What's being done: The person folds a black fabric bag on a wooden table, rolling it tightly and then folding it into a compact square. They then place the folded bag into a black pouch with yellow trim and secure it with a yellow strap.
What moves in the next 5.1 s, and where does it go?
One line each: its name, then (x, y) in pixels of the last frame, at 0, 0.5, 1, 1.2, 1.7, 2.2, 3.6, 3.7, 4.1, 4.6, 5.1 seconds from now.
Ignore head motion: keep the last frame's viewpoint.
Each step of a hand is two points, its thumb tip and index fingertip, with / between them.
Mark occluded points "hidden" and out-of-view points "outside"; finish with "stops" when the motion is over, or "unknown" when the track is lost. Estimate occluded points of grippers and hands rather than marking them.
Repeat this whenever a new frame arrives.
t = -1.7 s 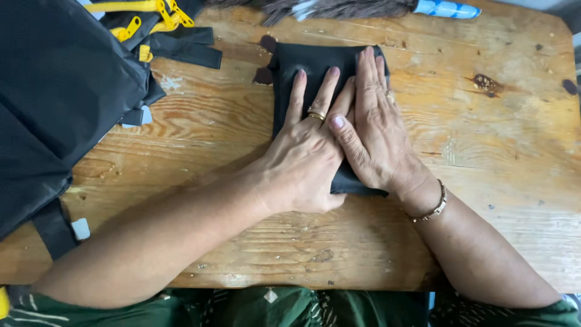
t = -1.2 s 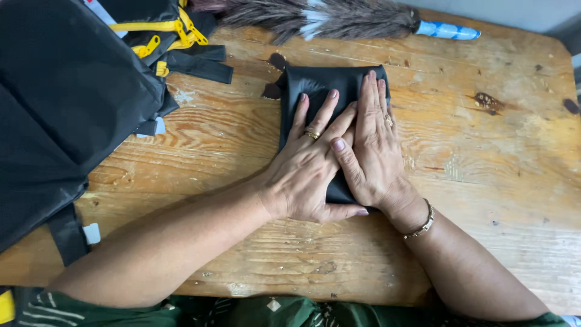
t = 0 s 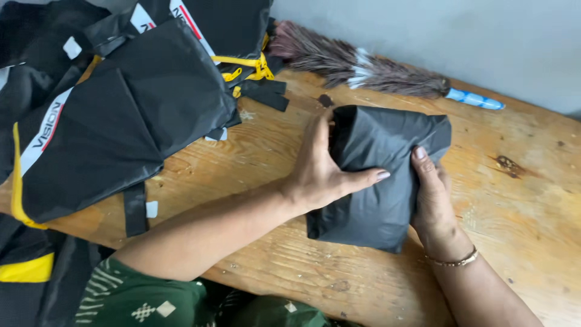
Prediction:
folded black fabric bag: (377, 177) (422, 154) (394, 160) (393, 151) (367, 154) (357, 152) (368, 127) (383, 126) (402, 148) (395, 172) (405, 128)
left hand: (383, 173)/(340, 103) (376, 196)/(356, 114) (354, 202)/(349, 121) (363, 191)/(343, 114) (365, 148)/(350, 151) (363, 144)/(354, 135) (354, 128)/(316, 101) (368, 167)/(330, 98) (369, 169)/(348, 101) (381, 187)/(442, 74) (362, 170)/(359, 87)
right hand: (415, 141)/(414, 137) (417, 194)/(434, 145) (381, 202)/(388, 174) (373, 178)/(396, 154) (385, 208)/(419, 125) (352, 210)/(356, 162) (353, 193)/(365, 189) (354, 188)/(367, 191) (334, 218)/(356, 209) (387, 214)/(419, 177) (449, 145)/(473, 131)

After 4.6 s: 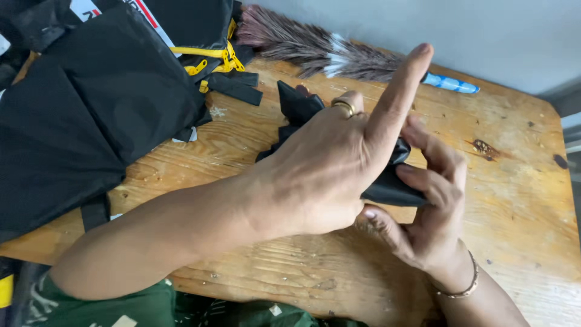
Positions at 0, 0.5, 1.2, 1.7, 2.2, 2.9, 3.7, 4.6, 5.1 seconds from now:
folded black fabric bag: (377, 168) (385, 118) (377, 145) (379, 152) (360, 197) (343, 197) (355, 192) (367, 143) (374, 179)
left hand: (363, 182)/(425, 60) (342, 168)/(334, 77) (388, 124)/(354, 116) (384, 141)/(369, 44) (357, 144)/(335, 137) (316, 130)/(305, 119) (357, 145)/(331, 123) (350, 142)/(306, 86) (351, 160)/(338, 110)
right hand: (370, 213)/(401, 172) (430, 134)/(454, 118) (428, 130)/(430, 139) (436, 130)/(441, 137) (384, 138)/(384, 130) (328, 211)/(343, 146) (351, 181)/(383, 133) (397, 189)/(395, 155) (351, 159)/(351, 128)

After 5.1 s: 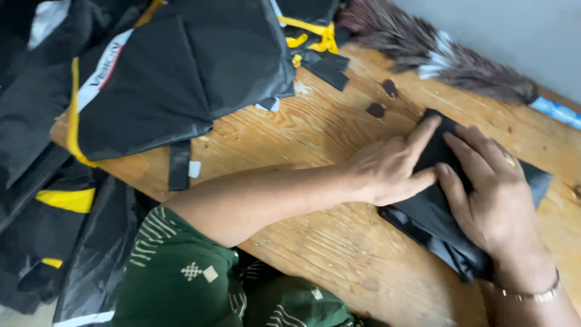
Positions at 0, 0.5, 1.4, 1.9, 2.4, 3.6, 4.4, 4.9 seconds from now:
folded black fabric bag: (458, 195) (451, 194) (458, 194) (497, 232) (508, 237) (520, 271) (512, 274) (545, 282)
black VISION pouch with yellow zipper: (138, 91) (138, 91) (328, 115) (351, 152) (393, 164) (397, 144) (425, 142) (425, 142)
left hand: (438, 169)/(434, 113) (272, 103)/(285, 61) (362, 177)/(387, 152) (348, 179)/(379, 162) (411, 123)/(412, 123) (416, 199)/(403, 191) (509, 315)/(458, 228) (483, 300)/(492, 244)
right hand: (440, 167)/(449, 135) (437, 174)/(454, 131) (447, 175)/(464, 134) (478, 217)/(497, 149) (486, 222)/(498, 158) (503, 261)/(522, 210) (471, 277)/(517, 216) outside

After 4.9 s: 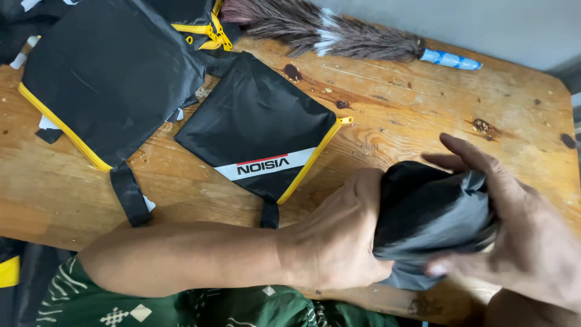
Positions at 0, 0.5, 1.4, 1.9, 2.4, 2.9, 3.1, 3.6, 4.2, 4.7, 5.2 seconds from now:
folded black fabric bag: (434, 223) (403, 184) (402, 186) (368, 224) (363, 237) (366, 219) (368, 216) (376, 208) (381, 210) (365, 215) (363, 241)
left hand: (388, 256)/(388, 201) (387, 196)/(364, 107) (372, 206)/(346, 135) outside/(377, 296) outside/(348, 302) (336, 319)/(332, 259) outside/(319, 239) (369, 283)/(343, 238) (362, 226)/(344, 217) (362, 220)/(368, 187) (360, 240)/(361, 236)
right hand: (440, 273)/(450, 141) (409, 188)/(441, 136) (431, 205)/(456, 143) outside outside/(377, 319) (419, 302)/(399, 266) (416, 294)/(400, 264) (425, 275)/(410, 251) (395, 294)/(472, 261) (370, 302)/(361, 250) outside/(356, 271)

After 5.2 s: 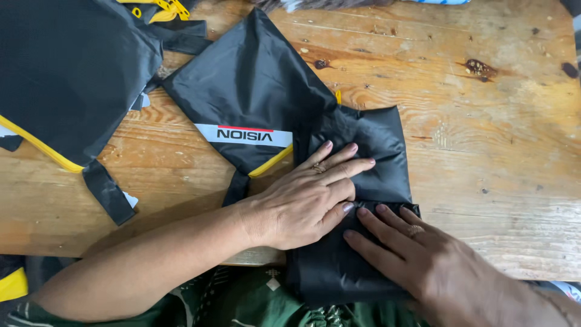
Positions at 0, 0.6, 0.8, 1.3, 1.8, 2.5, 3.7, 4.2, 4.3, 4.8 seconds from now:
folded black fabric bag: (354, 204) (381, 182) (387, 174) (367, 171) (377, 162) (358, 186) (395, 190) (443, 190) (428, 203) (361, 193)
black VISION pouch with yellow zipper: (250, 93) (250, 93) (250, 93) (250, 93) (250, 93) (241, 75) (269, 88) (282, 87) (274, 85) (256, 95)
left hand: (349, 203)/(352, 200) (367, 279)/(378, 160) (359, 229)/(361, 158) (370, 190)/(345, 156) (377, 125)/(349, 100) (396, 194)/(344, 154) (278, 181)/(276, 129) (300, 131)/(284, 137) (292, 121)/(284, 132) (301, 135)/(295, 138)
right hand: (402, 289)/(349, 236) (420, 212)/(378, 192) (421, 203)/(372, 179) (393, 154)/(386, 111) (372, 100)/(365, 108) (374, 129)/(381, 136) (411, 191)/(407, 170) (488, 176)/(494, 181) (471, 192)/(455, 176) (368, 178)/(355, 152)

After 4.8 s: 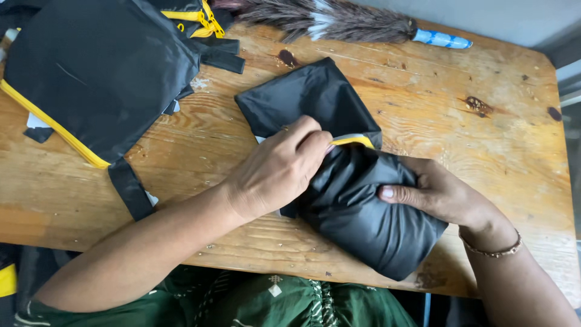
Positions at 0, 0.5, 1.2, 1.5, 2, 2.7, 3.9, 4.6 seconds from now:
folded black fabric bag: (374, 207) (373, 206) (382, 204) (393, 210) (394, 216) (363, 179) (352, 178) (346, 181)
black VISION pouch with yellow zipper: (307, 109) (295, 94) (323, 84) (335, 83) (334, 89) (330, 95) (362, 84) (382, 94)
left hand: (330, 148)/(324, 150) (333, 157)/(329, 160) (309, 163)/(303, 178) (315, 157)/(301, 148) (306, 162)/(310, 149) (304, 153)/(297, 163) (371, 156)/(357, 101) (355, 163)/(372, 143)
right hand: (383, 194)/(369, 169) (382, 187)/(381, 127) (403, 172)/(401, 145) (417, 177)/(410, 149) (428, 174)/(415, 143) (394, 153)/(397, 130) (364, 141)/(388, 139) (387, 147)/(385, 142)

